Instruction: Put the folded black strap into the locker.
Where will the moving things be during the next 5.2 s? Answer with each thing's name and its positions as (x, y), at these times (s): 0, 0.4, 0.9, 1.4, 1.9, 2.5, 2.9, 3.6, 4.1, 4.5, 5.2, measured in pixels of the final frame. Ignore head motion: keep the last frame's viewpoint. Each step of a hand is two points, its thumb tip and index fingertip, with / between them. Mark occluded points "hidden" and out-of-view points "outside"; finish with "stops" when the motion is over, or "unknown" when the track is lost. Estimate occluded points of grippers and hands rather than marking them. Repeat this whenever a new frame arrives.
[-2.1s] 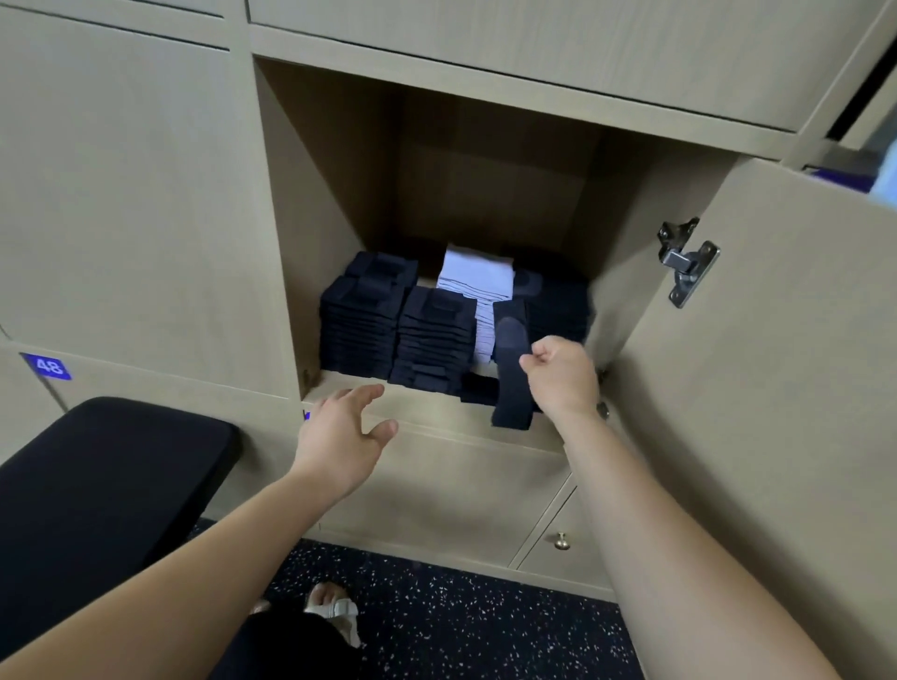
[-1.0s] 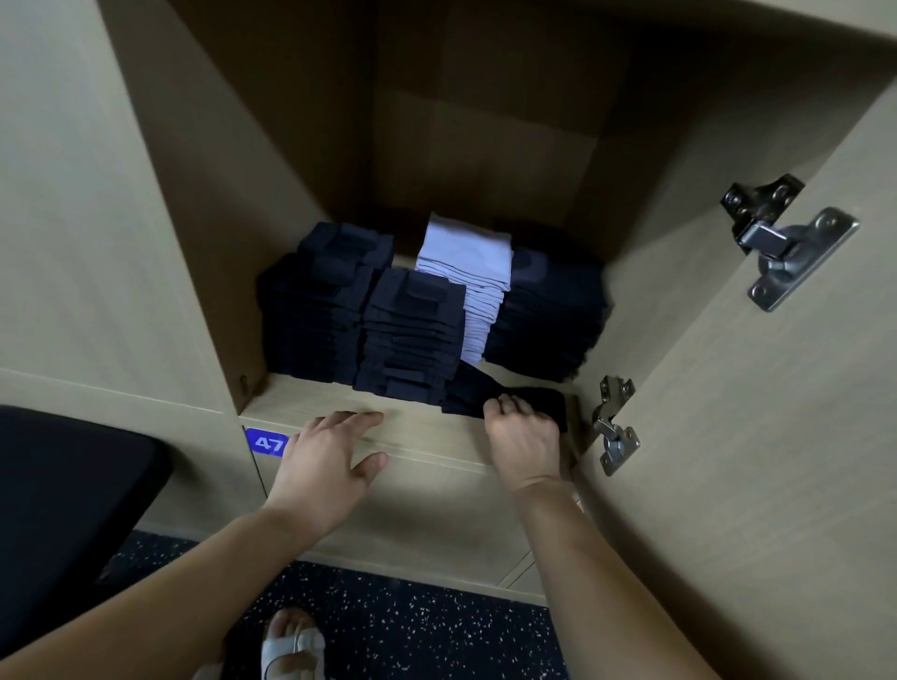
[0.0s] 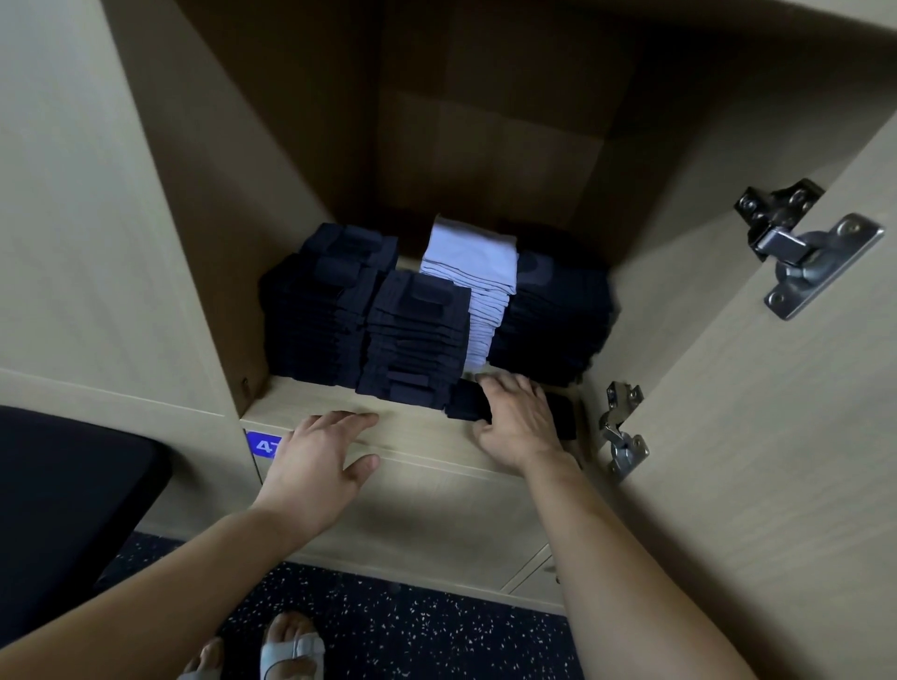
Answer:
folded black strap: hidden hidden hidden outside outside outside outside outside outside (98, 603) (499, 411)
folded black strap: hidden hidden hidden hidden outside outside outside outside outside (27, 567) (339, 458)
folded black strap: hidden hidden hidden hidden hidden outside outside hidden hidden outside (268, 467)
folded black strap: hidden hidden hidden hidden hidden outside outside hidden hidden outside (202, 465)
left hand: (378, 446)/(376, 399) (373, 441)/(365, 390) outside unknown
right hand: (476, 416)/(478, 370) (480, 429)/(478, 375) (10, 647)/(46, 547) unknown

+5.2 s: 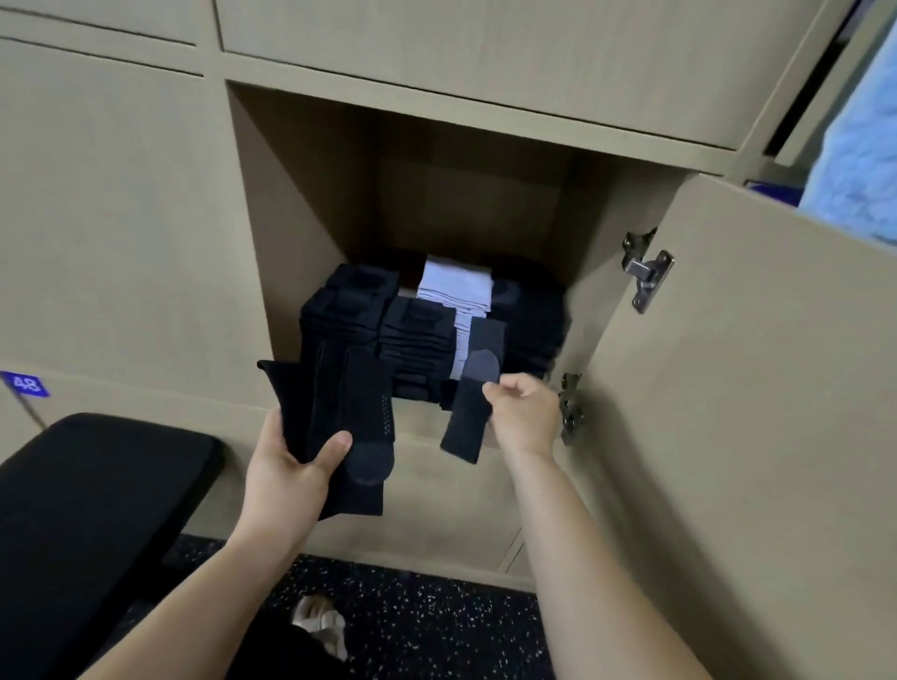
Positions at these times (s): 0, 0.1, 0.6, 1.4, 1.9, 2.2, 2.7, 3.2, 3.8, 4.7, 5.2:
folded black strap: (475, 390) (486, 380) (513, 367) (495, 396) (495, 398) (495, 398) (495, 398) (495, 398) (495, 398) hidden hidden
folded black strap: (367, 421) (374, 418) (387, 419) (390, 425) (398, 415) (388, 421) (393, 433) (433, 406) (492, 355) (491, 396) (491, 396)
folded black strap: (329, 414) (338, 408) (357, 403) (362, 409) (363, 402) (346, 410) (354, 403) (374, 413) (384, 399) (383, 413) (387, 408)
folded black strap: (293, 411) (304, 406) (330, 402) (335, 409) (336, 402) (315, 410) (322, 410) (334, 407) (353, 382) (355, 396) (355, 394)
left hand: (344, 431)/(321, 397) (352, 426)/(328, 393) (369, 428)/(352, 401) (372, 438)/(359, 407) (377, 425)/(356, 389) (366, 437)/(340, 397) (357, 420)/(350, 392) (371, 420)/(363, 395) (383, 404)/(375, 380) (381, 420)/(381, 397) (385, 418)/(381, 395)
right hand: (485, 387)/(484, 387) (504, 372)/(502, 372) (519, 384)/(511, 385) (483, 421)/(477, 422) (452, 405)/(454, 411) (396, 428)/(389, 423) (409, 420)/(399, 452) (449, 409)/(447, 408) (525, 378)/(518, 366) (501, 415)/(491, 418) (488, 404)/(483, 400)

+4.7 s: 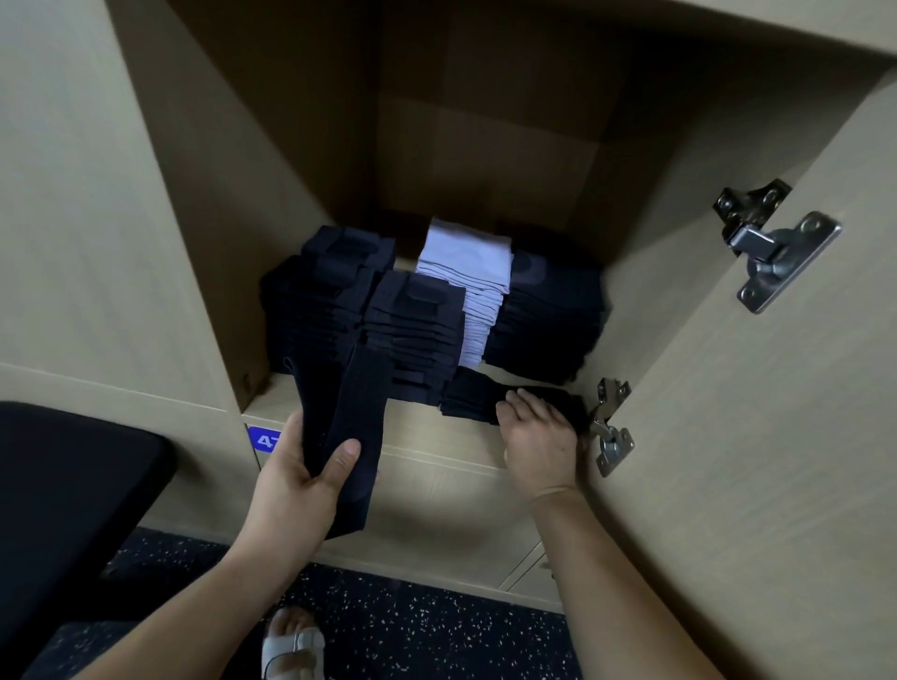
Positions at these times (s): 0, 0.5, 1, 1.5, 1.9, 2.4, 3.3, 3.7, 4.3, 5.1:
folded black strap: (359, 432) (361, 430) (305, 502) (295, 539) (434, 429) (452, 390) (506, 376) (502, 392) stops
folded black strap: (318, 409) (315, 409) (228, 477) (183, 528) (293, 462) (325, 416) (341, 427) (354, 433) (360, 439) (401, 465)
left hand: (356, 440)/(355, 411) (360, 440)/(355, 409) (310, 471)/(301, 434) (223, 487)/(235, 456) (313, 430)/(316, 407) (337, 399)/(331, 369) (350, 414)/(345, 383) (363, 418)/(358, 389) (367, 422)/(364, 394) (355, 438)/(353, 394)
right hand: (517, 427)/(503, 428) (502, 416)/(495, 408) (354, 462)/(350, 468) (348, 489)/(356, 487) (455, 414)/(465, 407) (472, 381)/(477, 376) (535, 384)/(524, 385) (528, 422)/(523, 415) (515, 418)/(507, 398) (429, 430)/(423, 440)

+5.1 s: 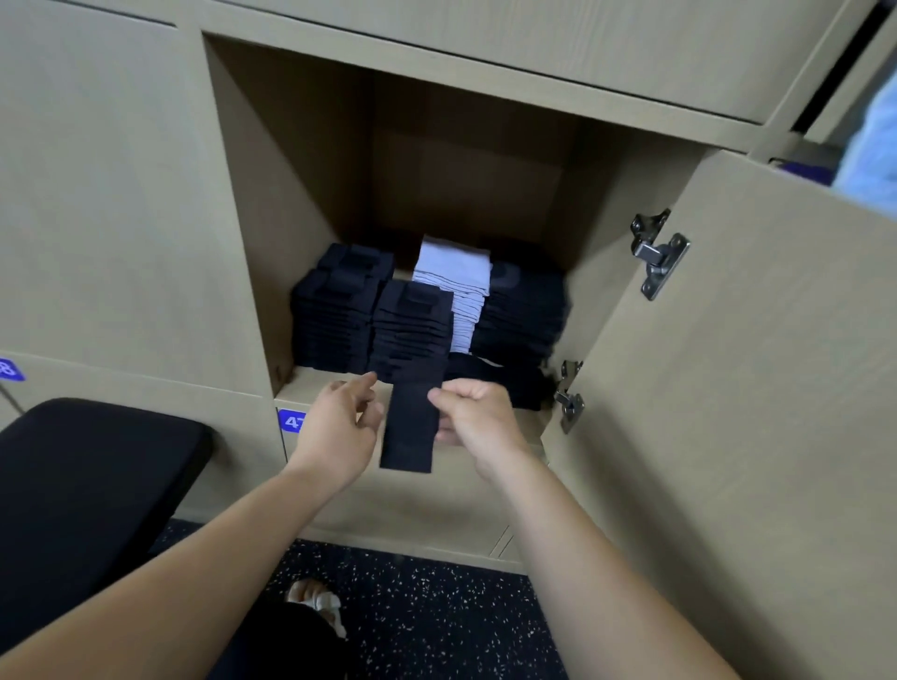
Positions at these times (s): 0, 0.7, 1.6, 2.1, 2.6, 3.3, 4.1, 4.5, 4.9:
folded black strap: (412, 416) (493, 361) (493, 382) stops
left hand: (375, 403)/(371, 373) (425, 406)/(415, 368) (410, 413)/(402, 373) (290, 425)/(272, 374) outside outside outside outside outside
right hand: (431, 395)/(426, 403) (518, 367)/(513, 372) (464, 407)/(468, 379) (373, 418)/(381, 393) outside outside outside outside outside

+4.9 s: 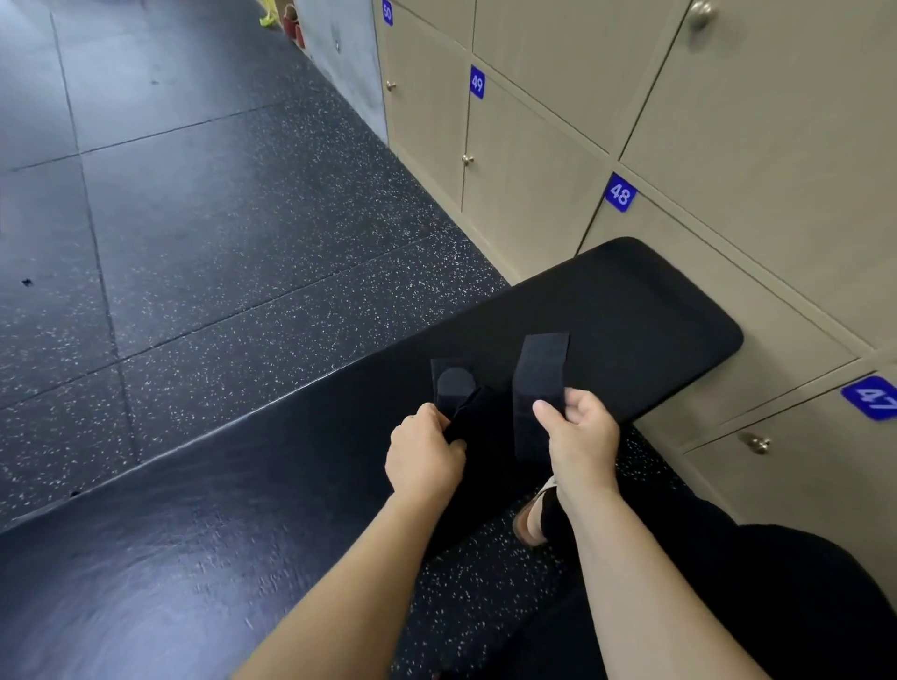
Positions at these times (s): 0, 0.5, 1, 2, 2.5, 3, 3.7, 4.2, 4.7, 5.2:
folded black strap: (540, 397) (635, 401) outside outside outside outside outside outside hidden hidden
folded black strap: (472, 418) (554, 384) outside outside outside outside outside outside outside outside
folded black strap: (453, 393) (505, 358) (844, 395) outside outside outside outside outside outside outside
left hand: (457, 438)/(443, 424) (559, 399)/(488, 339) outside/(882, 407) outside outside outside outside outside outside outside
right hand: (538, 403)/(548, 390) (656, 394)/(670, 372) outside outside outside outside outside outside outside outside

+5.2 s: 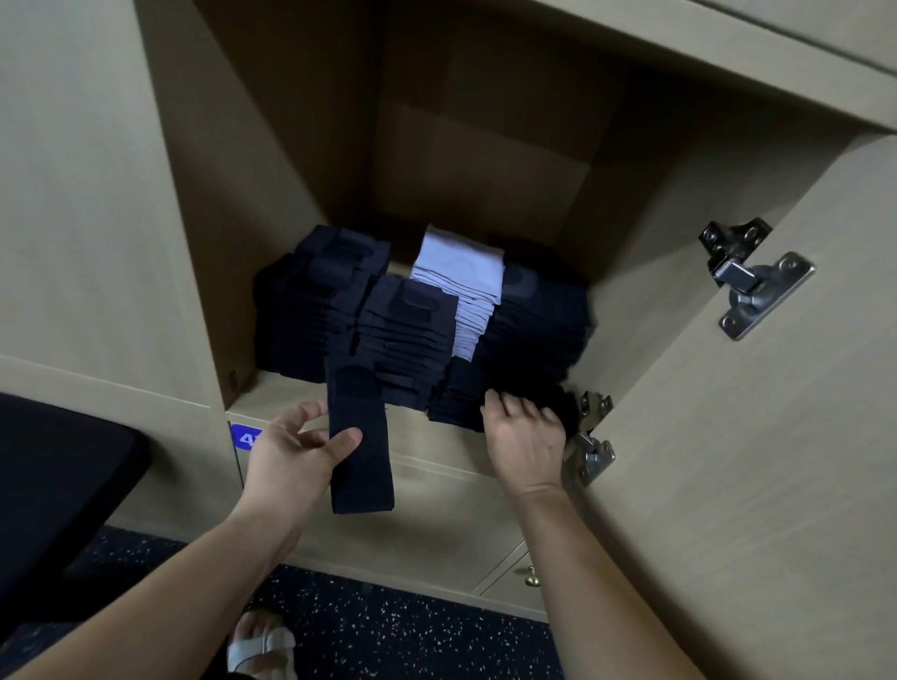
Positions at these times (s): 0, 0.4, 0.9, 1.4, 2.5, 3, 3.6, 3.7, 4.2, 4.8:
folded black strap: (359, 435) (375, 425) (401, 487) (539, 327) (493, 388) (495, 397) (495, 406) (495, 408) (494, 405) (497, 395)
left hand: (357, 433)/(339, 402) (368, 424)/(358, 394) (378, 489)/(365, 444) (384, 430)/(363, 389) (452, 416)/(456, 371) (431, 390)/(448, 396) (424, 437)/(456, 402) (424, 436)/(456, 402) (420, 439)/(462, 396) (456, 383)/(469, 375)
right hand: (493, 420)/(496, 402) (472, 393)/(471, 391) (413, 486)/(422, 483) (575, 340)/(567, 349) (509, 436)/(528, 382) (521, 426)/(523, 421) (515, 473)/(527, 416) (514, 472)/(527, 418) (524, 451)/(523, 419) (526, 424)/(521, 408)

